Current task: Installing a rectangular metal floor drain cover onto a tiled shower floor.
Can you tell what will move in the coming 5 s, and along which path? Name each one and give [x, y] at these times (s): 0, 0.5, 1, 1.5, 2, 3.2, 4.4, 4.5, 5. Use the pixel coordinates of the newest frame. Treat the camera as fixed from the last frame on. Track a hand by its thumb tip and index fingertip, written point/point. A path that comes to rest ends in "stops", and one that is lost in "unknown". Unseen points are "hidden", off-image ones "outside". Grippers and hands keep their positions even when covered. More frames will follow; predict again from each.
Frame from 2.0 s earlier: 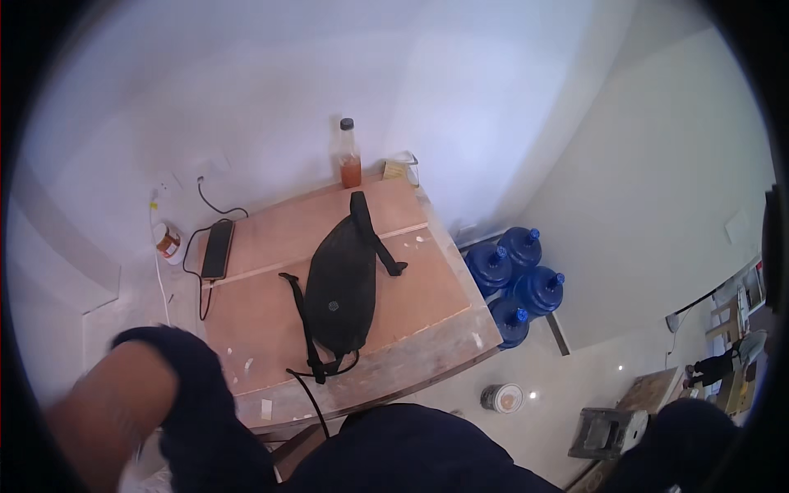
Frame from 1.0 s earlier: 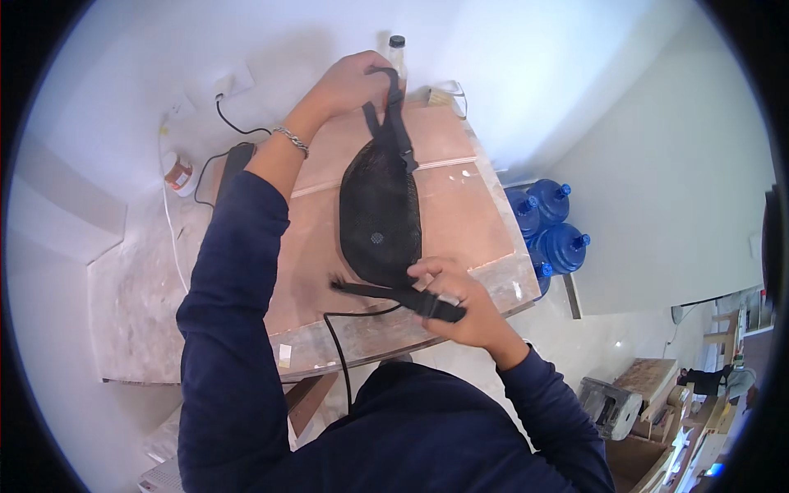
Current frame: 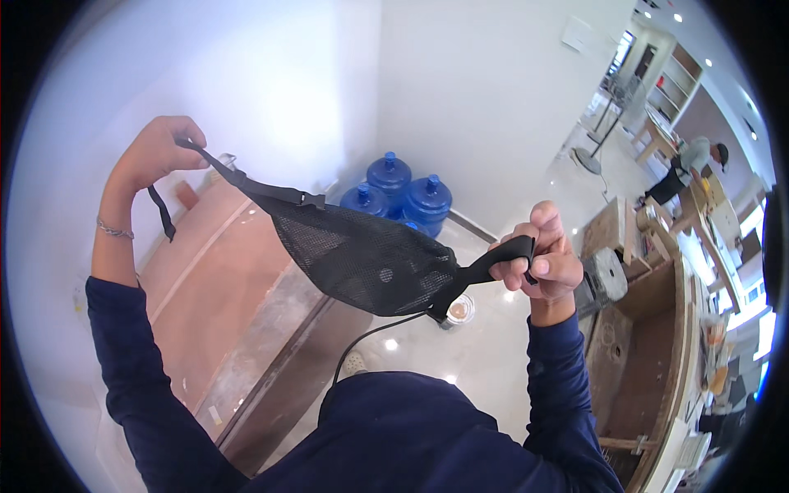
black waist bag: [365, 260] [446, 310] [342, 348] [316, 426] [282, 425] [332, 431] [347, 413] [349, 409] [365, 366]
left hand: [199, 159]/[197, 146] [261, 199]/[264, 180] [205, 359]/[184, 336] outside/[227, 491] [330, 492]/[308, 452] [268, 459]/[271, 442] [209, 366]/[234, 368] [212, 353]/[238, 348] [224, 270]/[269, 270]
right hand: [543, 265]/[535, 208] [581, 321]/[587, 275] [480, 304]/[466, 301] [343, 324]/[335, 336] [299, 482]/[305, 473] [341, 421]/[352, 416] [421, 413]/[405, 408] [420, 408]/[405, 403] [443, 329]/[431, 330]

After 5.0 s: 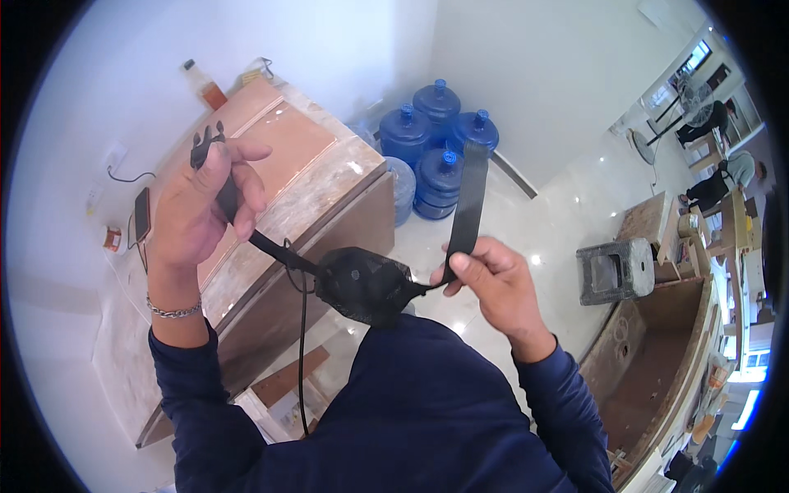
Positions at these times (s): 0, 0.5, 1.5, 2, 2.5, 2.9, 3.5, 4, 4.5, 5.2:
black waist bag: [364, 285] [434, 250] [397, 234] [407, 242] [402, 271] [406, 308] [395, 327] hidden hidden [618, 215]
left hand: [204, 134]/[259, 143] [430, 166]/[432, 145] [397, 54]/[398, 80] [373, 81]/[378, 102] [376, 174]/[370, 165] [410, 265]/[402, 249] [365, 362]/[360, 348] [370, 380]/[363, 375] [399, 335]/[393, 334] [631, 188]/[623, 198]
right hand: [457, 254]/[443, 253] [462, 182]/[459, 181] [413, 261]/[419, 240] [447, 254]/[445, 224] [445, 250]/[451, 215] [426, 275]/[426, 248] [465, 469]/[463, 466] [486, 450]/[479, 446] [527, 433]/[517, 428] [630, 448]/[624, 447]

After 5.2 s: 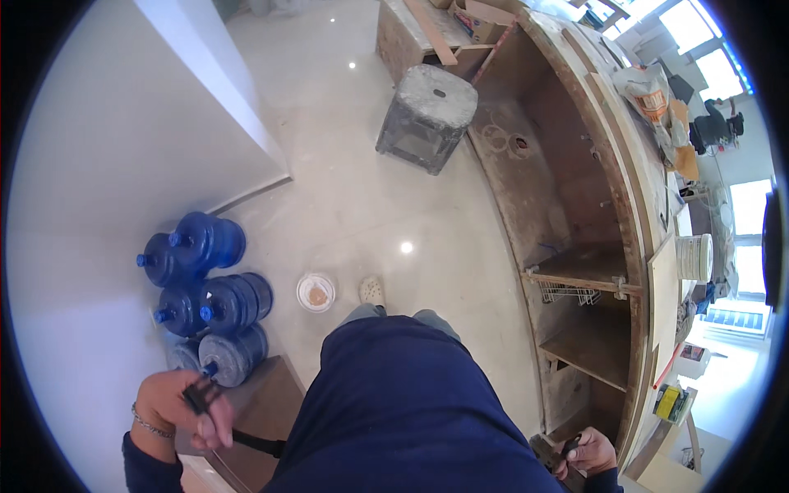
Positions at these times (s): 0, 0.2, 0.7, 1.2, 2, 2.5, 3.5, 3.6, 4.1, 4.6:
black waist bag: [256, 442] [290, 339] [496, 196] [415, 108] [348, 10] hidden hidden hidden hidden hidden
left hand: [218, 440]/[233, 440] [296, 237]/[300, 263] [403, 175]/[400, 203] [373, 94]/[378, 115] [353, 5]/[353, 20] outside outside outside outside outside
right hand: [568, 452]/[559, 455] [568, 356]/[563, 351] [495, 197]/[494, 195] [421, 112]/[411, 109] outside/[358, 8] outside outside outside outside outside

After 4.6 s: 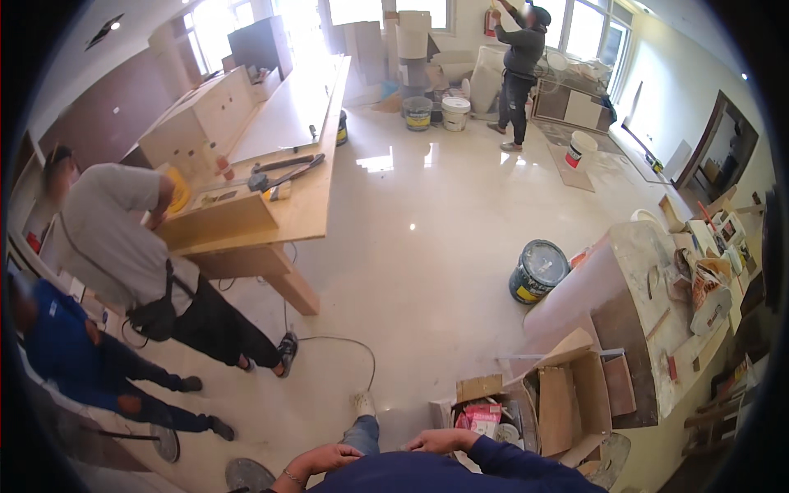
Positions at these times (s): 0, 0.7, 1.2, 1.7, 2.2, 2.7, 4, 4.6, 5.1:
left hand: [357, 457]/[363, 455] [423, 227]/[423, 233] [414, 214]/[411, 217] [507, 161]/[504, 163] [570, 159]/[566, 162] [586, 153]/[583, 155] [656, 151]/[655, 152] [669, 160]/[668, 160] [694, 175]/[694, 176]
right hand: [410, 452]/[411, 455] [452, 290]/[448, 301] [531, 189]/[527, 195] [559, 255]/[560, 259] [600, 218]/[600, 222] [630, 195]/[629, 197] [668, 193]/[667, 196] [699, 181]/[699, 182] [701, 203]/[700, 203]

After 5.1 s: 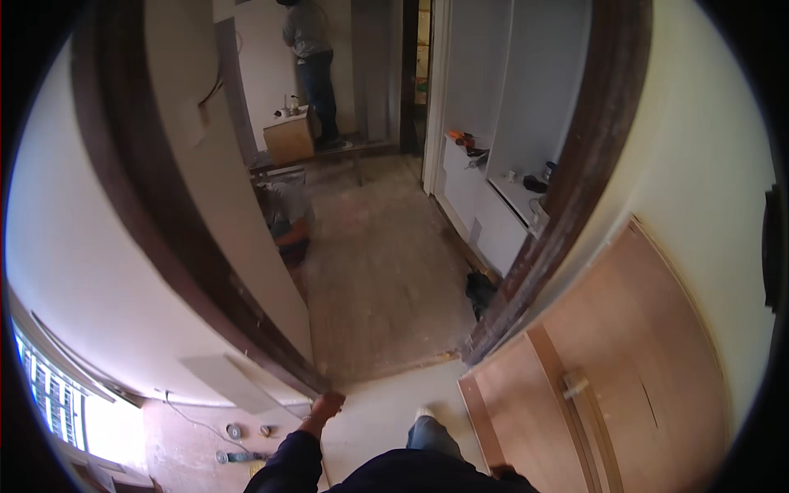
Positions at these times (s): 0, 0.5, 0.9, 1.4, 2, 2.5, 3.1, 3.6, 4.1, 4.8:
left hand: [335, 402]/[337, 401] [328, 348]/[330, 356] [322, 256]/[323, 262] [333, 156]/[333, 161] [327, 163]/[327, 167] [344, 112]/[344, 116] [356, 120]/[355, 123] [364, 119]/[363, 123] [375, 115]/[374, 118] [396, 118]/[397, 122]
right hand: [487, 460]/[487, 467] [442, 309]/[442, 314] [421, 244]/[423, 246] [406, 195]/[408, 199] [389, 159]/[390, 160] [392, 130]/[394, 133] [398, 119]/[399, 121] [409, 128]/[410, 130] [410, 136]/[409, 137] [426, 132]/[425, 134]

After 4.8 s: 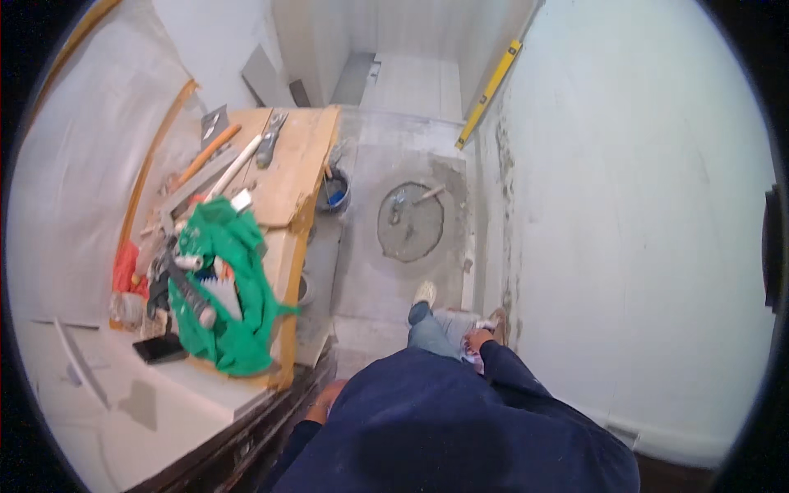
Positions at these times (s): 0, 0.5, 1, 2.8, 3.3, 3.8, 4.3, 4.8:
large beige rectangular tile: [265, 79] [265, 79] [265, 79] [265, 79] [264, 81] [264, 82] [309, 70] [330, 84]
left hand: [353, 386]/[353, 380] [388, 211]/[366, 215] [395, 133]/[378, 139] [287, 81]/[289, 84] [233, 63]/[241, 76] [239, 67]/[246, 74] [318, 64]/[323, 61] [359, 70]/[361, 68]
right hand: [460, 337]/[460, 338] [473, 207]/[472, 211] [458, 184]/[460, 188] [432, 53]/[434, 54] [406, 43]/[408, 47] [409, 41]/[412, 45] [402, 46]/[405, 49] [386, 39]/[390, 42]

